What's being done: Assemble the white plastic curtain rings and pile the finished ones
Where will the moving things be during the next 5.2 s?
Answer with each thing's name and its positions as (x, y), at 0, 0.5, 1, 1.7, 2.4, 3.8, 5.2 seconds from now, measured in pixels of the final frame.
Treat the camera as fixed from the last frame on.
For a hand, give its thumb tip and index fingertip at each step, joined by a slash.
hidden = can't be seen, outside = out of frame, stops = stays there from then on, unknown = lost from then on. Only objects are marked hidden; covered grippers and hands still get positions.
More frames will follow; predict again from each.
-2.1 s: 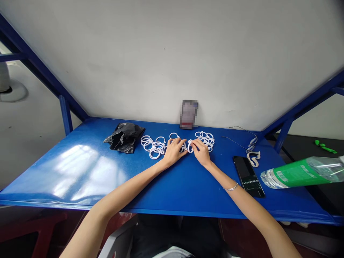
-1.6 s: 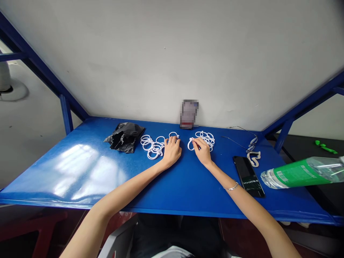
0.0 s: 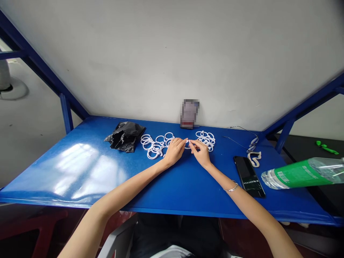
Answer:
left hand: (185, 144)/(189, 139) (189, 145)/(189, 147) (190, 146)/(188, 156) (190, 149)/(182, 157) (190, 149)/(181, 155) (188, 142)/(186, 146) (188, 142)/(185, 150)
right hand: (190, 144)/(187, 142) (192, 143)/(191, 148) (194, 146)/(193, 150) (191, 149)/(193, 152) (190, 150)/(193, 153) (190, 146)/(189, 148) (190, 145)/(189, 146)

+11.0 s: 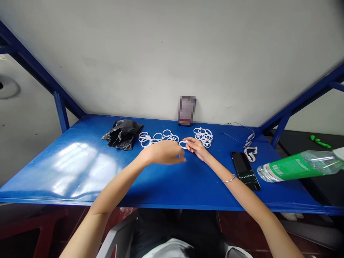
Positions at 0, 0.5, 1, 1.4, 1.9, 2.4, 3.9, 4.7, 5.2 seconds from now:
left hand: (182, 160)/(178, 163) (186, 147)/(181, 150) (187, 149)/(180, 153) (188, 151)/(180, 155) (189, 153)/(180, 156) (188, 150)/(182, 156) (188, 153)/(180, 157) (185, 152)/(178, 155) (183, 151)/(179, 155)
right hand: (187, 142)/(183, 141) (186, 146)/(184, 145) (186, 148)/(186, 148) (185, 149)/(186, 150) (184, 150)/(185, 152) (187, 149)/(188, 151) (185, 150)/(185, 154) stops

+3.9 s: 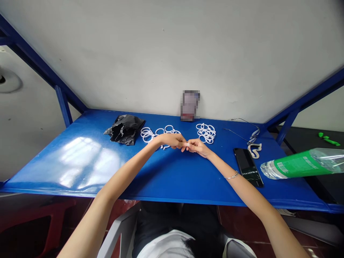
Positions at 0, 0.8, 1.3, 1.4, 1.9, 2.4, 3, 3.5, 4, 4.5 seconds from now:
left hand: (190, 149)/(182, 152) (188, 148)/(181, 150) (186, 147)/(181, 150) (186, 147)/(181, 150) (188, 145)/(184, 150) (190, 143)/(188, 144) (187, 145)/(190, 147) (187, 150)/(186, 150) (192, 148)/(188, 146) (186, 142)/(182, 151)

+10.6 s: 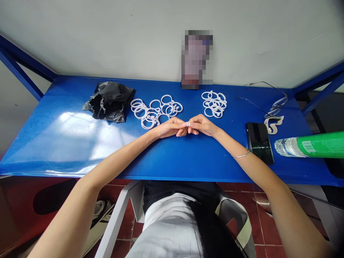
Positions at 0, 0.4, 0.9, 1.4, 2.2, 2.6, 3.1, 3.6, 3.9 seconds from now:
left hand: (188, 123)/(181, 135) (188, 124)/(181, 135) (187, 123)/(182, 135) (188, 124)/(181, 135) (187, 123)/(181, 135) (187, 122)/(182, 135) (188, 123)/(185, 134) stops

